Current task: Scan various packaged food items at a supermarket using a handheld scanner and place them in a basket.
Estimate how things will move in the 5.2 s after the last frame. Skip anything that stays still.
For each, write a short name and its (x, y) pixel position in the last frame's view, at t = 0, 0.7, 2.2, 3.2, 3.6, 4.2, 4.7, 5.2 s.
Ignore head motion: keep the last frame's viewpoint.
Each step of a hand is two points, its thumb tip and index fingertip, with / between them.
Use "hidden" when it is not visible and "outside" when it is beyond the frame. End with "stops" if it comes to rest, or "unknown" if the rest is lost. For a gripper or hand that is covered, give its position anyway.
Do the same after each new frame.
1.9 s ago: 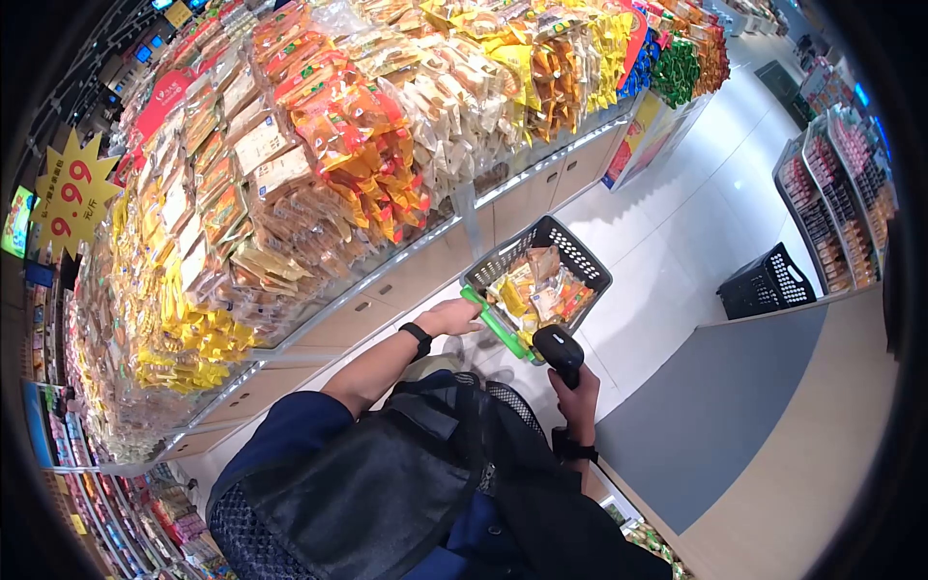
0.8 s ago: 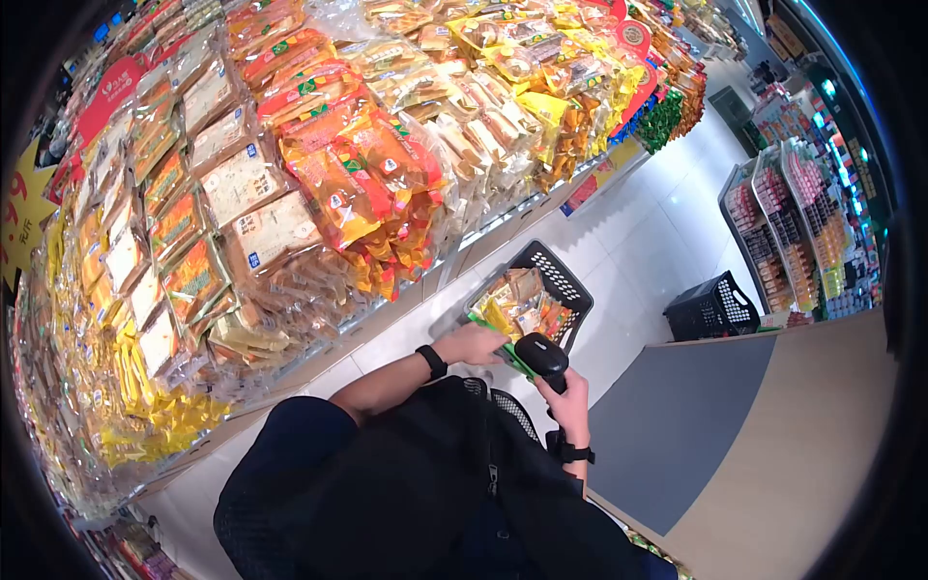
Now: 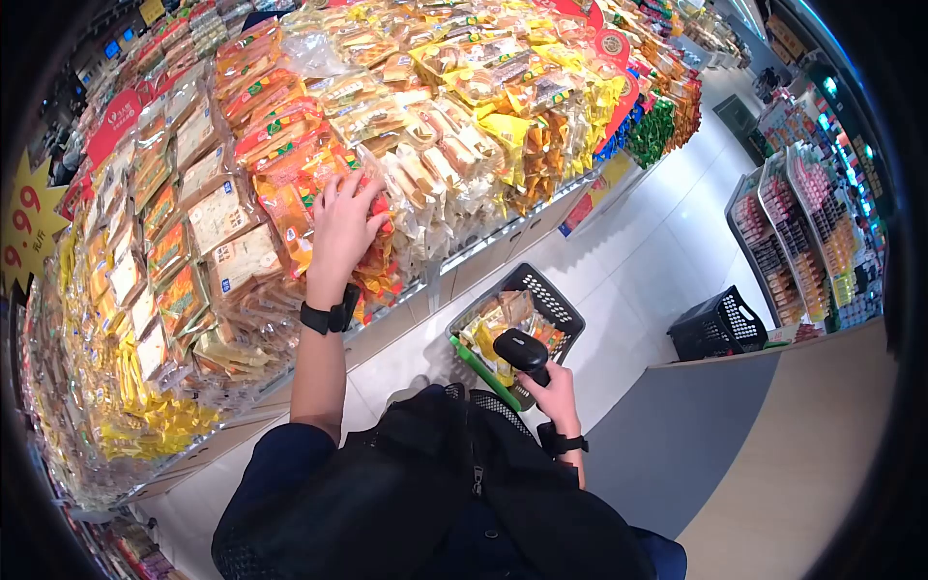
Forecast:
black handheld barcode scanner: (522, 352) (529, 355) (575, 356) (556, 356) (557, 358) (599, 368) (630, 389) (648, 415)
red and orange hot dog bun packet: (352, 196) (344, 192) (497, 285) (525, 313) (526, 323) (544, 293) (576, 324) (577, 318)
left hand: (384, 215)/(382, 179) (348, 182)/(351, 168) (470, 250)/(473, 242) (506, 317)/(509, 311) (510, 321)/(511, 318) (529, 344)/(536, 340) (551, 358)/(564, 357) (559, 338)/(573, 338)
right hand: (522, 373)/(529, 359) (526, 376)/(532, 365) (560, 375)/(564, 370) (545, 376)/(546, 369) (545, 380)/(548, 375) (584, 384)/(586, 383) (617, 401)/(616, 401) (634, 424)/(632, 425)

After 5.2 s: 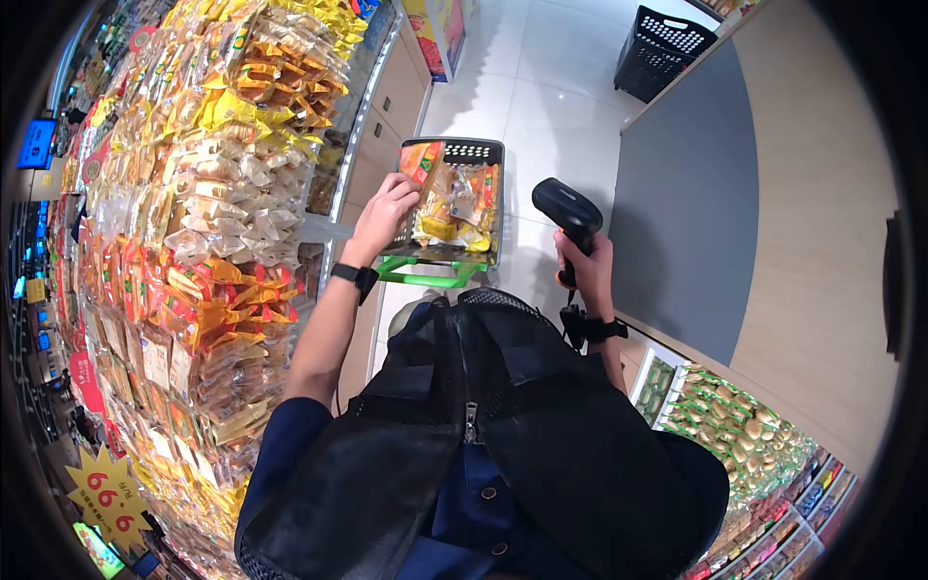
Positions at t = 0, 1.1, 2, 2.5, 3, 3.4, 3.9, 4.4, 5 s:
black handheld barcode scanner: (568, 209) (463, 225) (468, 188) (454, 178) (457, 146) (473, 93) (471, 70) (464, 60) (463, 40)
black shopping basket cart with green handle: (452, 203) (439, 202) (439, 163) (434, 142) (440, 115) (452, 88) stops
red and orange hot dog bun packet: (420, 168) (408, 78) (408, 78) (408, 78) (408, 78) (408, 78) (408, 78) (408, 78) hidden
orange and clear bread packet: hidden hidden (237, 46) (237, 46) (237, 46) (237, 46) (239, 38) (225, 6) (326, 6)
left hand: (407, 207)/(417, 195) (393, 285)/(400, 271) (399, 226)/(409, 214) (395, 191)/(415, 182) (404, 151)/(419, 143) (373, 76)/(375, 65) (247, 41)/(216, 31) (234, 4)/(194, 4) outside
right hand: (556, 232)/(559, 232) (470, 245)/(477, 235) (465, 205)/(476, 205) (450, 196)/(462, 195) (454, 161)/(465, 161) (470, 105)/(479, 106) (468, 81)/(476, 84) (459, 72)/(470, 74) (457, 53)/(463, 58)

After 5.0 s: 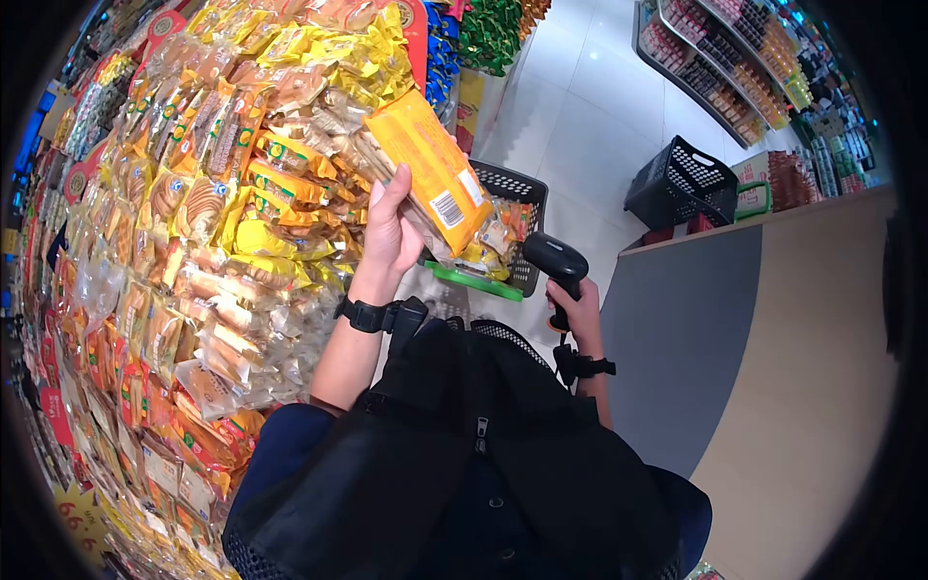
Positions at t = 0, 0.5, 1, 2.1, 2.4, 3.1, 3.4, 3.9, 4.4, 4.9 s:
black handheld barcode scanner: (557, 260) (557, 268) (562, 263) (556, 256) (563, 259) (583, 267) (603, 287) (546, 293) (519, 300) (511, 308)
orange and clear bread packet: (428, 171) (438, 186) (462, 191) (480, 201) (475, 212) (462, 210) (468, 213) (433, 303) stops
left hand: (399, 158)/(425, 131) (436, 173)/(440, 157) (487, 208)/(461, 176) (517, 219)/(492, 188) (508, 221)/(496, 189) (466, 220)/(493, 208) (464, 223)/(484, 212) (483, 274)/(475, 260) (466, 298)/(465, 271) (463, 310)/(459, 281)
right hand: (548, 280)/(549, 279) (551, 288)/(552, 286) (554, 285)/(553, 285) (546, 275)/(549, 281) (552, 276)/(553, 283) (573, 284)/(573, 291) (590, 304)/(590, 311) (543, 309)/(547, 308) (521, 310)/(521, 312) (510, 323)/(512, 319)

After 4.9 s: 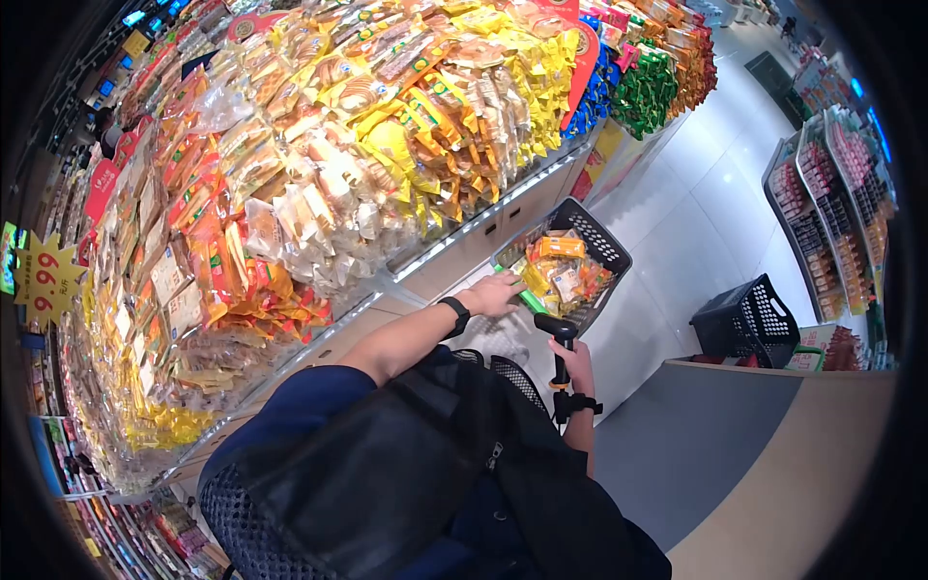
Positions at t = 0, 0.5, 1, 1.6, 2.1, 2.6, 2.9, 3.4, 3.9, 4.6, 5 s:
black handheld barcode scanner: (557, 328) (520, 349) (480, 367) (435, 419) (404, 429) (379, 439) (374, 438) (369, 436) (363, 440) (356, 443) (348, 460)
black shopping basket cart with green handle: (564, 267) (529, 287) (496, 304) (487, 345) (458, 338) (452, 358) stops
toast packet with white label: (184, 309) (184, 309) (184, 309) (184, 309) (184, 309) (184, 309) (188, 305) (202, 297) (214, 309) (312, 359) (356, 373)
left hand: (515, 308)/(525, 282) (477, 319)/(495, 298) (425, 340)/(451, 326) (392, 392)/(414, 363) (375, 417)/(389, 391) (251, 397)/(256, 391) (166, 349)/(160, 343) (170, 345)/(168, 343) (156, 345)/(151, 345) (201, 371)/(201, 369) (245, 384)/(247, 379)
right hand: (549, 340)/(552, 339) (510, 356)/(512, 356) (471, 376)/(476, 372) (423, 418)/(432, 410) (405, 446)/(422, 425) (373, 450)/(379, 445) (366, 449)/(374, 446) (359, 446)/(367, 443) (359, 450)/(368, 445) (348, 453)/(355, 451) (338, 468)/(345, 466)

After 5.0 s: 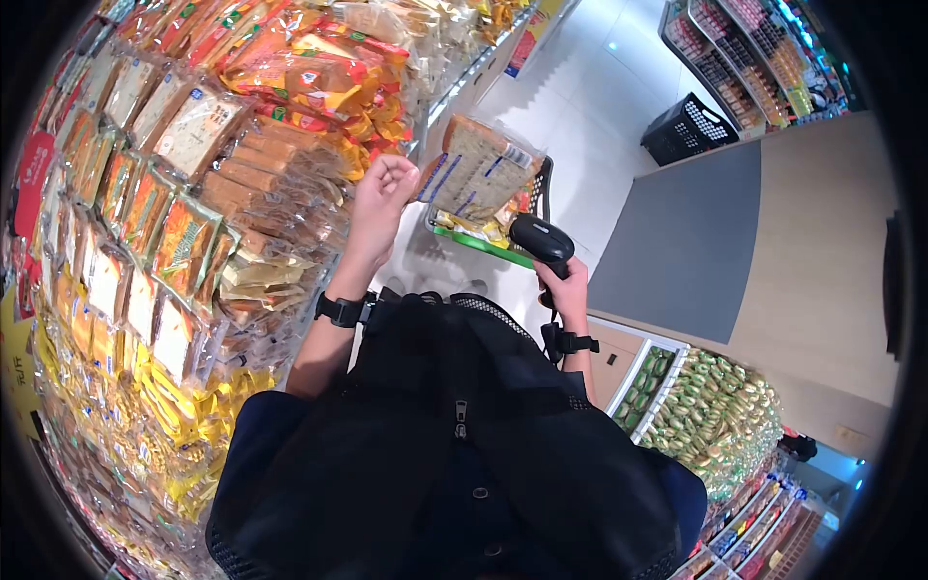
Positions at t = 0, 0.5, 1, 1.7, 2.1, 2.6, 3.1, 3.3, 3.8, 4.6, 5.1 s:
black handheld barcode scanner: (542, 241) (568, 245) (561, 234) (560, 238) (568, 241) (576, 266) (569, 273) (545, 269) (514, 273) (486, 325) (468, 355)
black shopping basket cart with green handle: (493, 206) (493, 206) (493, 206) (493, 206) (493, 206) (493, 206) (493, 206) (493, 197) (491, 197) (480, 224) (470, 240)
toast packet with white label: (478, 171) (451, 177) (475, 192) (498, 216) (489, 214) (475, 200) (444, 236) stops
left hand: (415, 170)/(412, 164) (412, 186)/(416, 184) (437, 211)/(437, 211) (456, 234)/(457, 231) (459, 223)/(459, 220) (468, 194)/(469, 195) (497, 227)/(492, 225) (495, 252)/(493, 241) (480, 259)/(490, 241) (436, 304)/(450, 280) (434, 331)/(438, 305)
right hand: (535, 260)/(538, 255) (565, 264)/(552, 252) (548, 252)/(542, 246) (544, 256)/(544, 255) (553, 258)/(553, 258) (568, 280)/(569, 279) (566, 285)/(564, 287) (545, 280)/(543, 271) (515, 286)/(517, 270) (482, 340)/(495, 305) (467, 369)/(480, 327)

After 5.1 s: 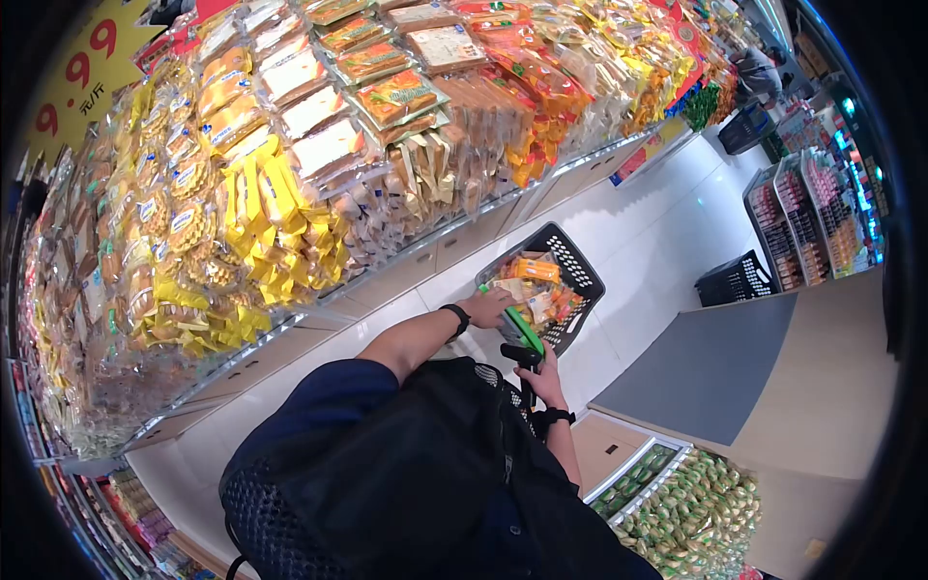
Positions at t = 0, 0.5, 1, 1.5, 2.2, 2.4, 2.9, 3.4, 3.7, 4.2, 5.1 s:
black handheld barcode scanner: (521, 355) (508, 376) (507, 379) (501, 369) (517, 369) (519, 376) (556, 391) (577, 403) (580, 400) (574, 399) (558, 407)
black shopping basket cart with green handle: (539, 287) (525, 300) stops
green and orange snack packet: (397, 99) (397, 99) (397, 99) (395, 97) (411, 90) (407, 104) (519, 281) (550, 358) (559, 364) (558, 367) (558, 311)
left hand: (502, 320)/(516, 300) (484, 346)/(492, 321) (496, 302)/(498, 287) (371, 130)/(374, 114) (375, 89)/(377, 78) (363, 88)/(362, 83) (500, 254)/(500, 252) (543, 338)/(540, 336) (554, 344)/(551, 342) (552, 346)/(549, 344) (544, 287)/(544, 290)
right hand: (515, 366)/(541, 336) (501, 389)/(527, 357) (500, 390)/(521, 364) (495, 382)/(504, 370) (510, 380)/(520, 367) (512, 385)/(519, 382) (545, 402)/(547, 403) (566, 414)/(564, 411) (567, 412)/(565, 410) (563, 411)/(561, 409) (547, 411)/(547, 416)

